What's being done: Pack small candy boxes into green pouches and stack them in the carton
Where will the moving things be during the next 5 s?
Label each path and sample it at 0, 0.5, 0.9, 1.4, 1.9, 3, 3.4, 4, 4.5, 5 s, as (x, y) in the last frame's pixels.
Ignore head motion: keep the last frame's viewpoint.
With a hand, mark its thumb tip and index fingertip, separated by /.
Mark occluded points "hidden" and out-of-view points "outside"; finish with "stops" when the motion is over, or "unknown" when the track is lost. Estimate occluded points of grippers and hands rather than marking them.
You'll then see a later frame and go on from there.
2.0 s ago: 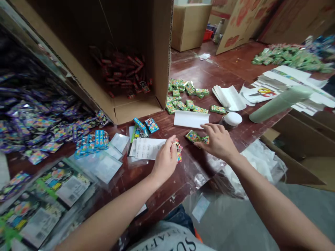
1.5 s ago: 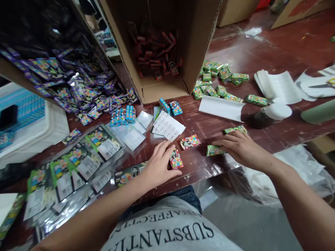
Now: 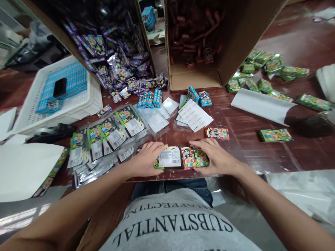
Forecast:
green printed pouch: (162, 158) (163, 156) (165, 156) (161, 159) (153, 157) (155, 156) (156, 158) (166, 163) (166, 161) (166, 158)
green candy box: (200, 158) (187, 154) (186, 154) hidden hidden hidden hidden hidden hidden hidden
left hand: (162, 170)/(169, 147) (165, 170)/(170, 145) (166, 169)/(171, 145) (165, 145)/(159, 128) (147, 136)/(150, 136) (155, 148)/(156, 136) (159, 147)/(162, 144) (168, 149)/(168, 144) (168, 148)/(171, 137) (168, 137)/(168, 137)
right hand: (197, 169)/(189, 144) (193, 166)/(185, 144) (190, 165)/(182, 145) (177, 139)/(174, 134) (165, 139)/(164, 136) (163, 146)/(163, 142) (168, 151)/(164, 144) (175, 148)/(172, 145) (176, 147)/(172, 141) (176, 142)/(178, 140)

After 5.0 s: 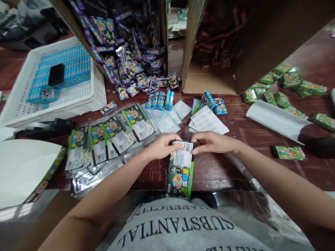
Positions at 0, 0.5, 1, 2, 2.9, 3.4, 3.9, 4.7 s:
green printed pouch: (181, 170) (180, 168) (180, 169) (184, 169) (183, 162) (183, 162) (183, 162) (184, 166)
white label sheet: (209, 121) (209, 121) (209, 121) (209, 121) (200, 127) (200, 130) (192, 110) (193, 111)
left hand: (184, 147)/(183, 146) (182, 149)/(176, 137) (175, 141)/(176, 138) (184, 145)/(185, 144) (199, 115)/(199, 112) (196, 108)/(191, 117) (182, 133)/(183, 136) (184, 143)/(184, 142)
right hand: (194, 155)/(193, 150) (195, 152)/(194, 143) (191, 146)/(190, 139) (199, 150)/(196, 148) (198, 110)/(198, 116) (201, 109)/(201, 111) (202, 127)/(199, 116) (191, 140)/(186, 125)

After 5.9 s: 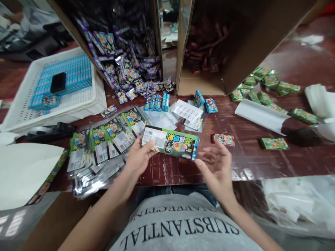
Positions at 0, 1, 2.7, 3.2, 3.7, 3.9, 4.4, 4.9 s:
green printed pouch: (170, 143) (183, 174) (183, 173) (126, 168) (76, 163) (66, 174) (73, 161) (73, 161)
green printed pouch: (79, 149) (79, 149) (79, 149) (79, 149) (79, 149) (79, 149) (108, 135) (129, 158)
left hand: (156, 143)/(150, 137) (177, 151)/(177, 149) (182, 151)/(184, 147) (89, 163)/(80, 156) unknown
right hand: (201, 159)/(218, 140) (194, 155)/(203, 133) (188, 150)/(189, 144) unknown

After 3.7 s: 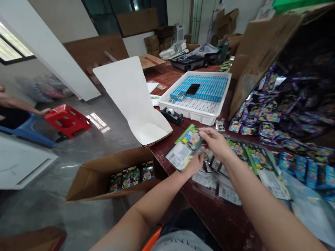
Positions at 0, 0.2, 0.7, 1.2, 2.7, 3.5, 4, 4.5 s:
green printed pouch: (185, 147) (170, 146) (177, 144) stops
green printed pouch: (182, 137) (182, 137) (209, 144) (240, 193) (320, 250) stops
purple candy packet: (220, 125) (220, 125) (220, 125) (220, 125) hidden (235, 118) outside outside
right hand: (198, 132)/(198, 133) (182, 130)/(184, 128) (208, 164)/(204, 161) (264, 185)/(262, 174) outside outside outside outside

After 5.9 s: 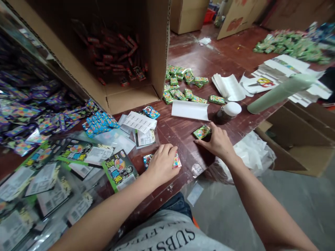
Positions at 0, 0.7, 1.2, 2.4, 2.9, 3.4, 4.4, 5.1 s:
green printed pouch: (121, 173) (131, 185) (130, 184) (118, 203) (118, 196) (121, 201) (125, 206) (119, 199)
red candy box: (176, 161) (173, 161) (173, 161) (173, 161) (173, 161) (173, 161) (167, 163) (166, 168)
green candy box: (202, 132) (190, 156) (193, 158) (157, 187) stops
blue candy box: (148, 161) (150, 168) (150, 168) (144, 190) (143, 184) (140, 190) hidden hidden
purple candy packet: hidden (162, 166) (162, 166) (156, 183) (155, 181) (149, 182) (152, 167) (147, 174)
left hand: (179, 165)/(178, 149) (129, 189)/(147, 164) (118, 189)/(140, 172) (119, 221)/(116, 185) (123, 212)/(117, 182) (123, 219)/(123, 185) (129, 225)/(122, 189) (121, 218)/(120, 186)
right hand: (197, 140)/(211, 122) (199, 164)/(187, 143) (191, 152)/(198, 135) (156, 198)/(140, 185) (151, 192)/(141, 180) (162, 203)/(141, 173) (149, 216)/(153, 207) (157, 186)/(149, 166)

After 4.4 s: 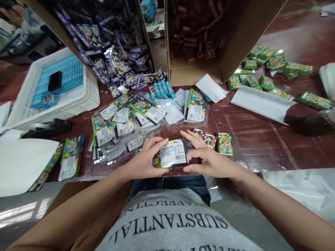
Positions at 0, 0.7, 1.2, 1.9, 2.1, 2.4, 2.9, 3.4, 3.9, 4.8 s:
green printed pouch: (165, 154) (159, 149) (161, 150) (164, 154) (166, 153) (167, 153) (168, 152) (168, 152) (167, 154) (166, 153)
red candy box: (209, 142) (207, 145) (193, 141) (201, 137) (201, 137) (194, 153) (191, 151) (194, 143) (192, 147) (189, 153)
purple candy packet: (199, 135) (189, 140) (185, 138) (183, 155) (186, 154) (186, 154) hidden hidden hidden hidden
left hand: (166, 168)/(169, 140) (158, 161)/(164, 140) (160, 162)/(164, 139) (162, 164)/(170, 142) (164, 165)/(172, 142) stops
right hand: (185, 169)/(188, 166) (195, 154)/(194, 135) (183, 147)/(192, 131) (185, 167)/(184, 137) (198, 159)/(202, 127) (200, 165)/(192, 143) (191, 164)/(186, 142) (198, 154)/(198, 137) (185, 169)/(189, 167) (189, 169)/(184, 145)

